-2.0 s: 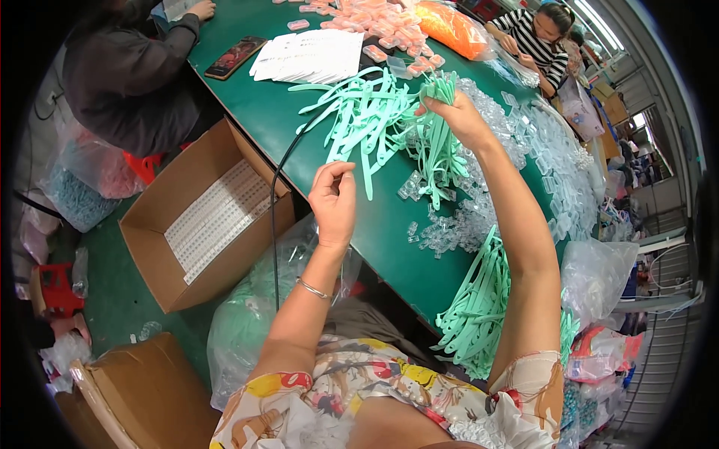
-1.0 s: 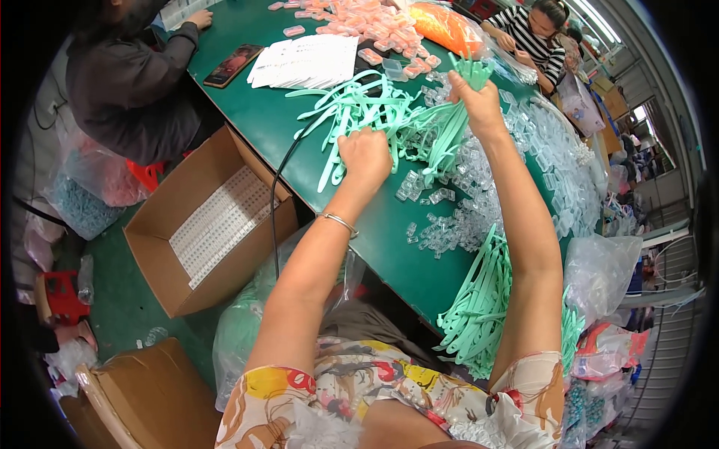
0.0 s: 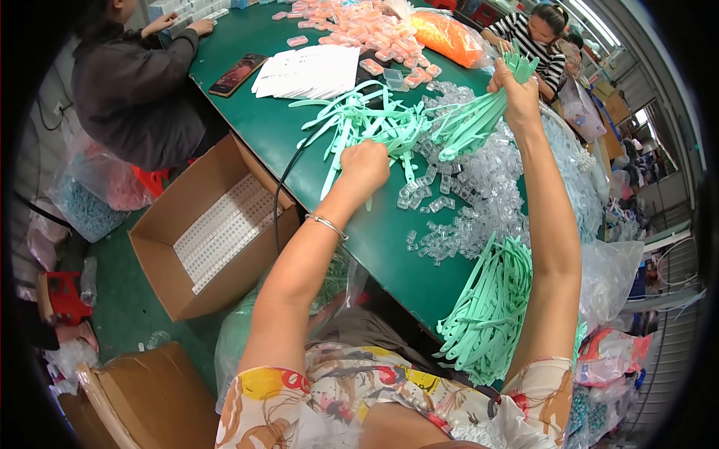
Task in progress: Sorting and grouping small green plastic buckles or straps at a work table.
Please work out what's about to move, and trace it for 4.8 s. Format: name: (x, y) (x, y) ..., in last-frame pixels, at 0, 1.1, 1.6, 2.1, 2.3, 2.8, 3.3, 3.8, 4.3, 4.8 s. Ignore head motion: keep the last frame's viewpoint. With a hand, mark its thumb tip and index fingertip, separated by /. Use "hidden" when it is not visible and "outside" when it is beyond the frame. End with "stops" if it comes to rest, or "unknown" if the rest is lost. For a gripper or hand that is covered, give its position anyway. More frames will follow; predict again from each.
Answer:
large bundle of mint green straps: (483, 111) (489, 126) (480, 132) (466, 116) (434, 109) (301, 182) (309, 206) (304, 205) (314, 204) (325, 202)
small bunch of mint green straps: hidden hidden hidden hidden hidden hidden hidden (402, 144) (405, 123) (407, 117)
mint green strap: hidden (418, 133) (435, 118) hidden hidden hidden hidden hidden hidden hidden
left hand: (378, 160)/(377, 161) (414, 123)/(410, 120) (447, 103)/(449, 99) (488, 116)/(483, 89) (466, 97)/(464, 81) (319, 156)/(323, 148) (327, 192)/(331, 184) (321, 194)/(327, 185) (336, 196)/(340, 186) (349, 199)/(349, 200)
right hand: (502, 58)/(500, 66) (491, 78)/(493, 79) (467, 87)/(472, 96) (450, 61)/(441, 62) (406, 57)/(405, 54) (419, 166)/(407, 161) (387, 159)/(384, 153) (393, 127)/(390, 118) (406, 102)/(410, 96) (392, 103)/(399, 97)

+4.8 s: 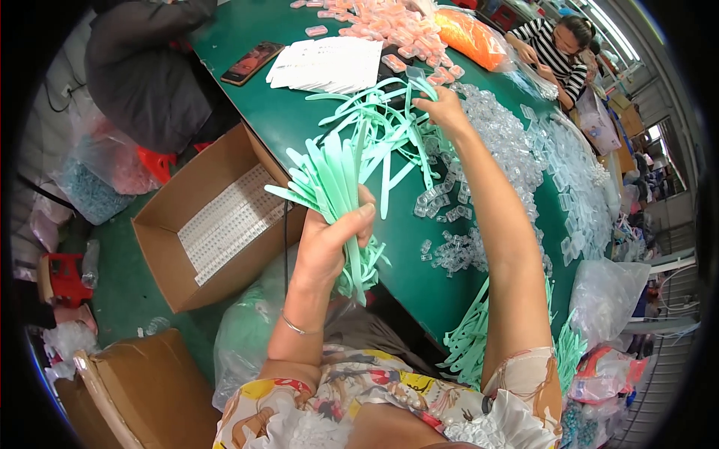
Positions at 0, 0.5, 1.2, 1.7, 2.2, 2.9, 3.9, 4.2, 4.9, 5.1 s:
large bundle of mint green straps: (343, 210) (355, 199) (367, 202) (366, 214) (351, 211) (349, 155) (358, 160) (360, 157) (362, 170) (375, 174)
small bunch of mint green straps: (428, 118) (444, 112) (515, 124) (373, 173) hidden hidden hidden hidden hidden hidden
mint green strap: hidden hidden hidden hidden (409, 152) (373, 114) hidden hidden hidden hidden
mint green strap: hidden hidden hidden hidden hidden hidden (402, 100) (385, 114) hidden hidden
mint green strap: hidden hidden hidden hidden hidden hidden hidden hidden (391, 94) (398, 111)
left hand: (369, 208)/(368, 208) (383, 196)/(383, 198) (396, 197)/(398, 185) (406, 212)/(388, 171) (377, 205)/(376, 198) (373, 129)/(364, 116) (375, 137)/(371, 131) (385, 140)/(381, 127) (380, 152)/(379, 134) (383, 166)/(387, 146)
right hand: (413, 102)/(421, 96) (432, 94)/(437, 96) (516, 86)/(509, 87) (373, 172)/(376, 153) (405, 137)/(415, 129) (386, 87)/(381, 94) (428, 92)/(422, 93) (399, 117)/(387, 116) (424, 93)/(420, 90) (426, 117)/(415, 114)

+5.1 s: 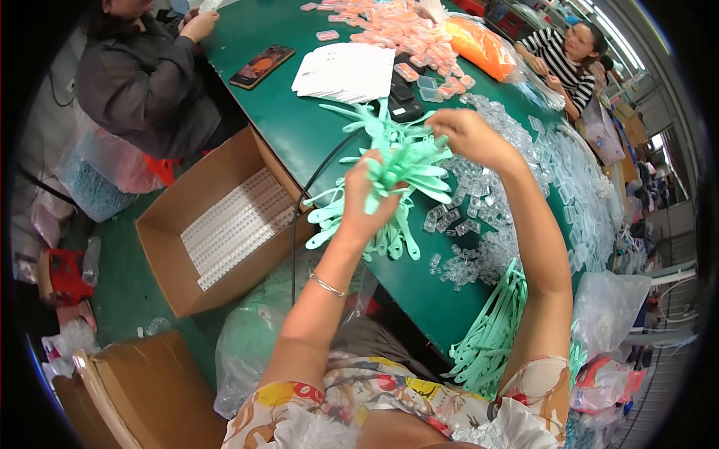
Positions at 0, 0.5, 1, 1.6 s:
large bundle of mint green straps: (388, 189) (379, 207) (361, 211) (357, 189)
mint green strap: hidden (344, 112) (344, 115) (383, 172)
left hand: (396, 181)/(401, 161) (405, 185)/(403, 174) (394, 190)/(384, 186) (355, 158)/(353, 146)
right hand: (439, 131)/(428, 127) (399, 114)/(398, 113) (362, 124)/(363, 119) (395, 164)/(397, 156)

